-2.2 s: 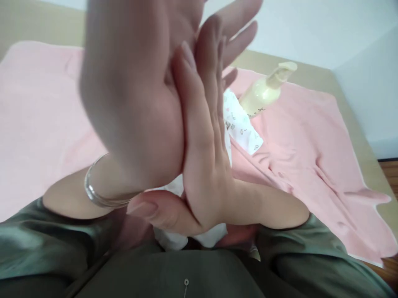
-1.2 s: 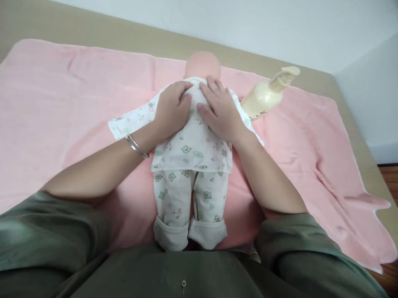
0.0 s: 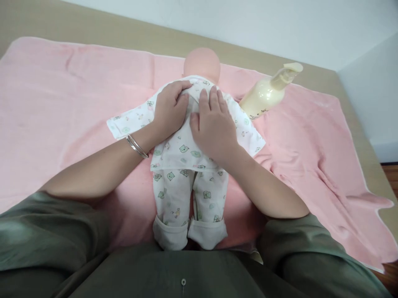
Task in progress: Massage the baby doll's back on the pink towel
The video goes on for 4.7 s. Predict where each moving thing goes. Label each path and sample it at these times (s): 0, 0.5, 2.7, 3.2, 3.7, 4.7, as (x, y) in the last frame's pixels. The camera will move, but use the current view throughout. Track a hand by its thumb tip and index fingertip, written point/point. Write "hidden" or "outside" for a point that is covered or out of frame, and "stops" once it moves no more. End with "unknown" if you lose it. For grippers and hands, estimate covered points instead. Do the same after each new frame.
left hand: (186, 91)/(193, 87) (186, 94)/(191, 86) (197, 104)/(195, 86) (202, 109)/(198, 89) unknown
right hand: (194, 111)/(198, 91) (201, 98)/(209, 83) (197, 108)/(195, 88) (203, 95)/(205, 78) (196, 109)/(194, 93) (195, 116)/(194, 94)

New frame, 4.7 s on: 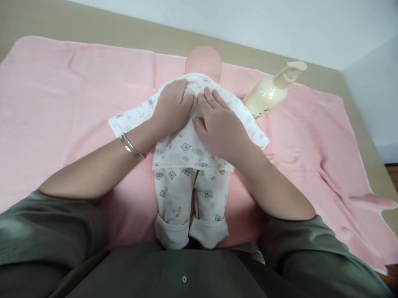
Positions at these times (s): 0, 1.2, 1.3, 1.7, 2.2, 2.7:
right hand: (198, 115)/(196, 94) (198, 110)/(203, 91) (197, 111)/(201, 92) (205, 100)/(212, 82) (204, 105)/(211, 87) (204, 99)/(208, 82)

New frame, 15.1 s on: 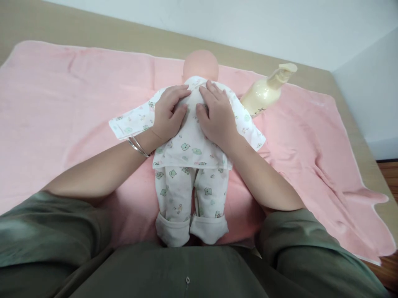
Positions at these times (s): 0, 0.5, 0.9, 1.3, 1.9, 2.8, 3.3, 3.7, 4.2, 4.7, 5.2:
left hand: (186, 104)/(192, 92) (187, 93)/(192, 93) (187, 92)/(192, 85) (191, 90)/(193, 87) (196, 108)/(197, 89) (195, 97)/(194, 98) (196, 97)/(196, 99) (190, 92)/(194, 97) (194, 97)/(195, 96) (194, 93)/(194, 103) (191, 99)/(195, 104)
right hand: (198, 105)/(196, 88) (196, 104)/(194, 82) (193, 109)/(192, 89) (196, 107)/(199, 88) (199, 98)/(206, 81) (200, 104)/(209, 91) (201, 97)/(199, 90) (199, 104)/(197, 90) (200, 99)/(206, 84) (197, 110)/(202, 93) (197, 107)/(205, 84)

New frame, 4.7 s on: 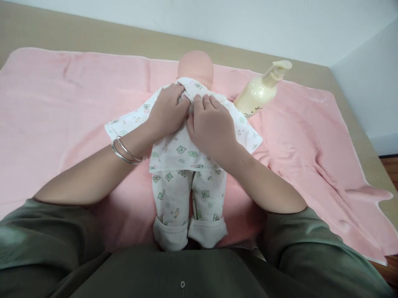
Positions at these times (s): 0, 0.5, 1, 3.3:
left hand: (188, 94)/(189, 104) (185, 101)/(190, 106) (197, 109)/(189, 89) unknown
right hand: (192, 111)/(197, 94) (192, 108)/(200, 85) (197, 100)/(202, 82) (191, 112)/(189, 91)

